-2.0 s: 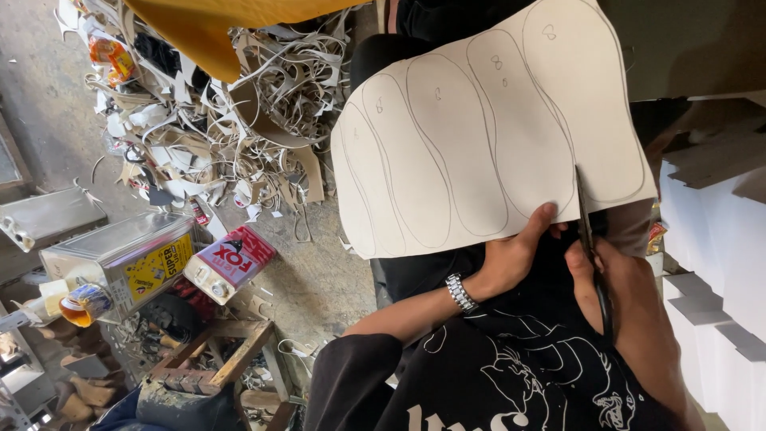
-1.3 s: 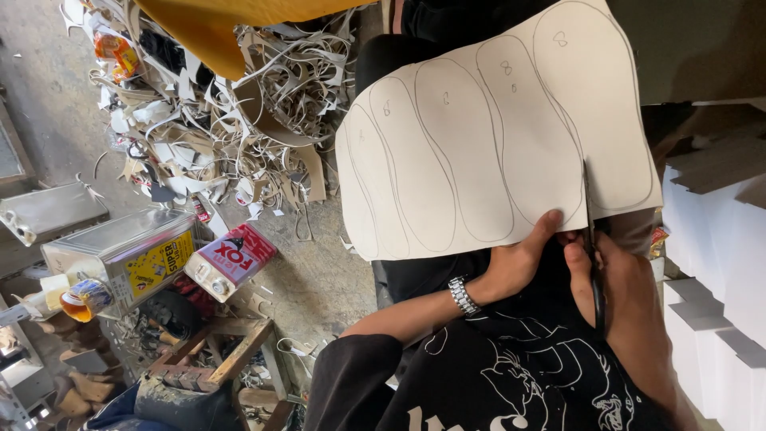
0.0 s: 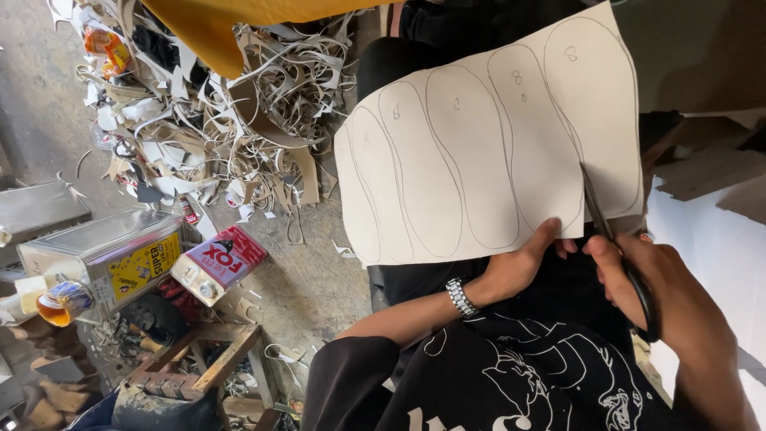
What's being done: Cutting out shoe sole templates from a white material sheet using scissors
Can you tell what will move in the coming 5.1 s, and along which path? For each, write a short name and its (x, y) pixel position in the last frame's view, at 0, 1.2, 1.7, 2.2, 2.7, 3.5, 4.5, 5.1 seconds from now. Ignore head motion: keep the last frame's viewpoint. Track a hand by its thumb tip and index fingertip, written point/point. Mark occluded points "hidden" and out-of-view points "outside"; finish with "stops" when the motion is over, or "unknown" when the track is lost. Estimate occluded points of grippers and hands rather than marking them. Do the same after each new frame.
black-handled scissors: (608, 237) (608, 215) (605, 208) (599, 211) (596, 206) (601, 203) stops
large white sheet with sole outlines: (491, 156) (489, 163) (491, 165) (491, 177) (490, 180) (498, 186) stops
left hand: (555, 216)/(569, 251) (551, 231)/(564, 268) (550, 237)/(565, 277) (551, 250)/(566, 290) (549, 254)/(566, 294) (556, 264)/(573, 302) (563, 271)/(575, 310) (562, 272)/(575, 313)
right hand: (594, 236)/(601, 281) (584, 222)/(608, 242) (579, 215)/(606, 237) (574, 214)/(604, 237) (571, 213)/(608, 238) (572, 207)/(611, 236) (577, 202)/(615, 237) (574, 195)/(610, 234)

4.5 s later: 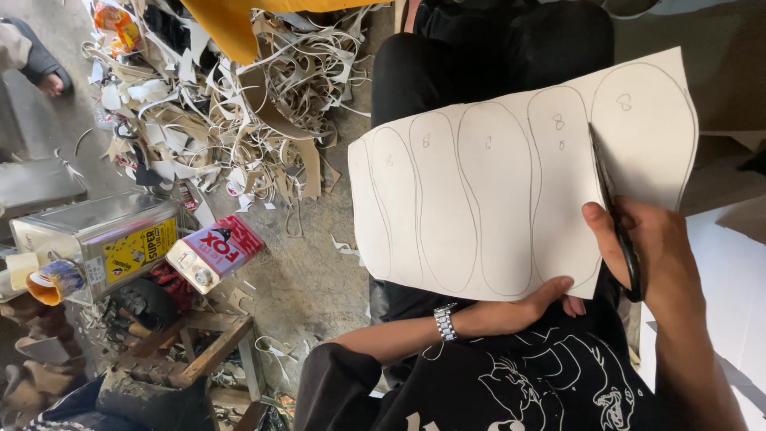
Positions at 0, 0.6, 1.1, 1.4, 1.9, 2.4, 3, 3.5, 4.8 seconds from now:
black-handled scissors: (614, 211) (614, 207) (611, 206) (615, 197) (618, 183) (616, 167) (599, 171) (603, 175) (531, 243)
large white sheet with sole outlines: (510, 194) (511, 193) (509, 196) (510, 197) (508, 198) (485, 196) (478, 211) stops
white single sole template piece: hidden hidden hidden hidden hidden (647, 122) (632, 116) (640, 112) (411, 208)
left hand: (571, 276)/(580, 316) (570, 277)/(580, 318) (571, 282)/(580, 321) (572, 285)/(580, 325) (573, 287)/(580, 325) (570, 278)/(578, 321) (621, 109)/(609, 84) (624, 54)/(621, 56) (407, 218)/(397, 236)
right hand: (589, 208)/(625, 245) (586, 201)/(620, 242) (586, 196)/(605, 231) (587, 189)/(606, 221) (589, 175)/(616, 212) (583, 159)/(618, 199) (581, 173)/(603, 188) (564, 188)/(608, 203) (504, 260)/(503, 221)

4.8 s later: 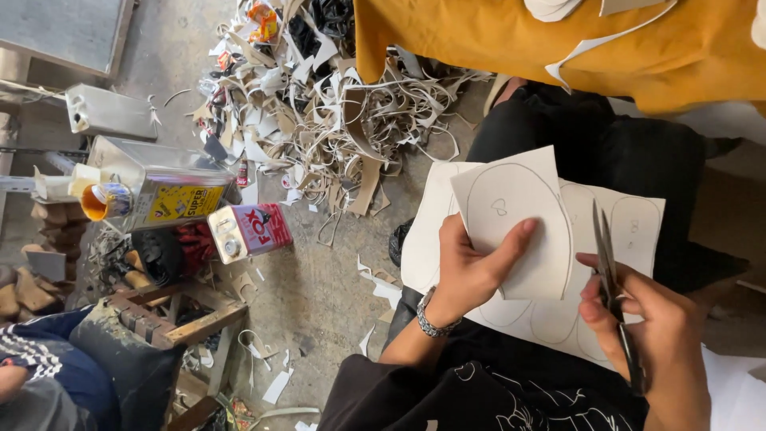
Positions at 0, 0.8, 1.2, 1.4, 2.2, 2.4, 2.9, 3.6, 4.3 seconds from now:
black-handled scissors: (612, 291) (598, 299) (602, 301) (603, 301) (616, 305) (619, 306) (622, 308) (632, 309) (635, 308)
white single sole template piece: (517, 225) (529, 232) (533, 241) (536, 245) (551, 254) (554, 262) (558, 266) (563, 278) (551, 286)
left hand: (531, 224)/(508, 239) (549, 223)/(531, 242) (554, 235)/(546, 237) (558, 241)/(547, 246) (574, 259)/(568, 255) (581, 269)/(575, 265) (578, 259)/(538, 282) (582, 280)/(569, 284) (579, 292)/(567, 291)
right hand: (584, 297)/(585, 267) (565, 313)/(583, 295) (564, 322)/(593, 298) (564, 319)/(595, 292) (573, 320)/(608, 292) (574, 321)/(612, 286) (575, 324)/(611, 291) (584, 329)/(622, 294) (589, 338)/(638, 314)

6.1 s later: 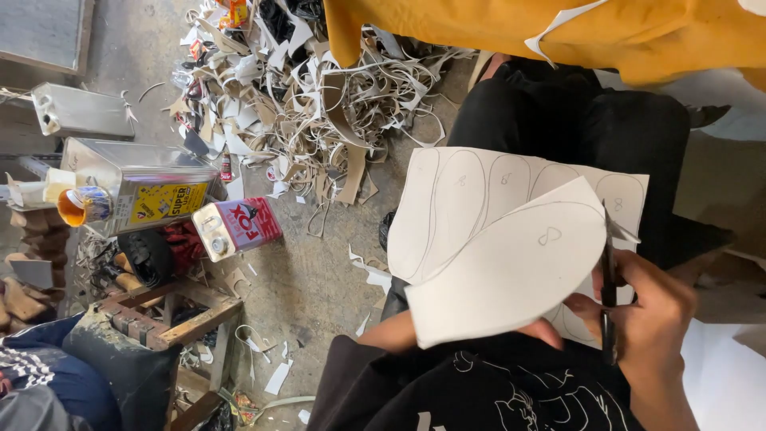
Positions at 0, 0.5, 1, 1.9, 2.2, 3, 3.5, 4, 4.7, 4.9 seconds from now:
black-handled scissors: (609, 283) (608, 279) (607, 286) (611, 295) (612, 295) (618, 297) (618, 292) (616, 292) (611, 284) (611, 286)
white single sole template piece: (509, 266) (513, 236) (509, 248) (494, 246) (483, 237) (480, 226) (480, 219) (483, 215) (476, 200) (483, 202)
left hand: (560, 339)/(556, 263) (591, 232)/(591, 290) (592, 252)/(594, 295) (543, 250)/(559, 247) (540, 266)/(564, 259) (522, 253)/(559, 262) (514, 252)/(553, 262) (550, 281)/(551, 271) (539, 249)/(533, 242) (545, 256)/(547, 242)
right hand: (564, 286)/(602, 287) (568, 304)/(597, 286) (569, 312)/(597, 287) (564, 318)/(587, 266) (563, 318)/(595, 270) (569, 323)/(601, 277) (567, 319)/(625, 302) (567, 319)/(609, 287) (562, 313)/(605, 288) (563, 317)/(607, 282)

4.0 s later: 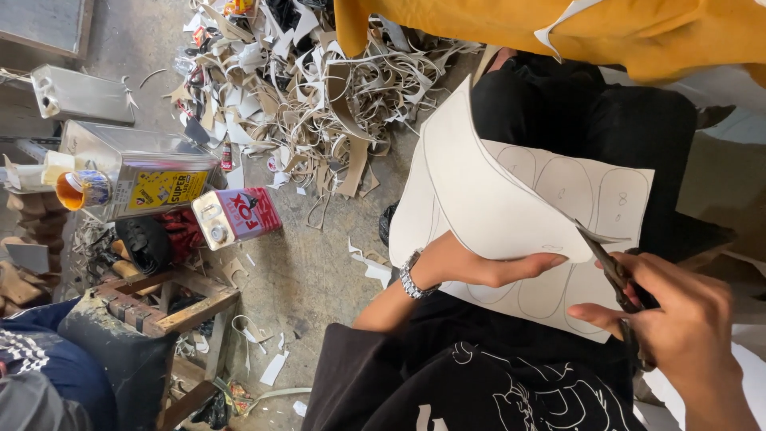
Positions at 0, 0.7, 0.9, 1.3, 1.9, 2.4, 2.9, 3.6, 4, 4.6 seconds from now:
black-handled scissors: (619, 283) (614, 275) (614, 277) (618, 276) (613, 280) (613, 277) (610, 271) (605, 270) (601, 274) (585, 286)
white single sole template piece: (488, 204) (482, 188) (488, 191) (492, 186) (500, 184) (504, 180) (508, 182) (521, 187) (526, 199) (521, 202)
left hand: (553, 270)/(555, 261) (544, 238)/(537, 231) (549, 245)/(552, 232) (550, 246)/(548, 240) (529, 224)/(507, 252) (536, 224)/(505, 259) (539, 226)/(503, 259) (552, 236)/(513, 268) (533, 226)/(509, 246) (529, 218)/(497, 252)
right hand: (569, 309)/(612, 278) (564, 303)/(607, 279) (565, 306)/(610, 273) (564, 305)/(608, 275) (566, 306)/(610, 286) (563, 303)/(608, 282) (560, 299)/(617, 283) (555, 294)/(597, 271) (552, 302)/(594, 274) (545, 311)/(570, 274)

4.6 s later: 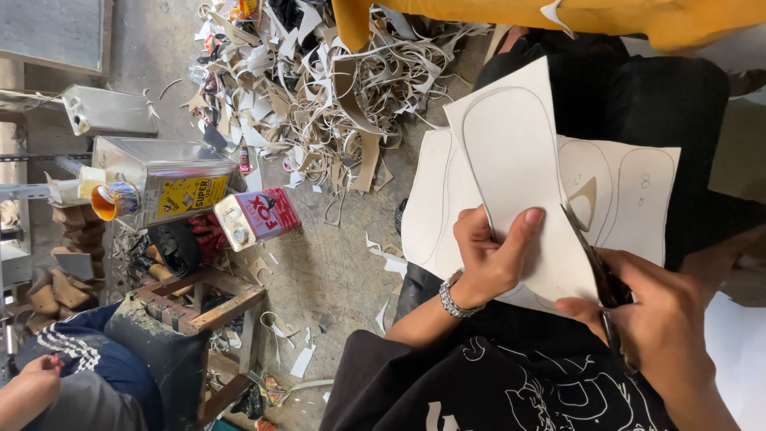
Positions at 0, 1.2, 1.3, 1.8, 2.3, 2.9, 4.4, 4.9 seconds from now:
black-handled scissors: (602, 278) (611, 283) (611, 283) (610, 284) (613, 282) (613, 282) (622, 274) (626, 274)
white single sole template piece: (527, 194) (532, 222) (532, 221) (545, 234) (554, 237) (563, 242) (573, 271) (574, 276)
left hand: (535, 211)/(504, 247) (553, 234)/(504, 266) (555, 234)/(509, 265) (571, 240)/(522, 270) (580, 242)/(518, 273) (577, 246)/(566, 247) (588, 233)/(542, 269) (588, 239)/(552, 270)
right hand: (560, 306)/(587, 266) (627, 303)/(593, 267) (628, 302)/(593, 266) (624, 303)/(596, 277) (629, 319)/(596, 276) (629, 325)/(603, 292) (627, 288)/(611, 267) (624, 289)/(617, 263)

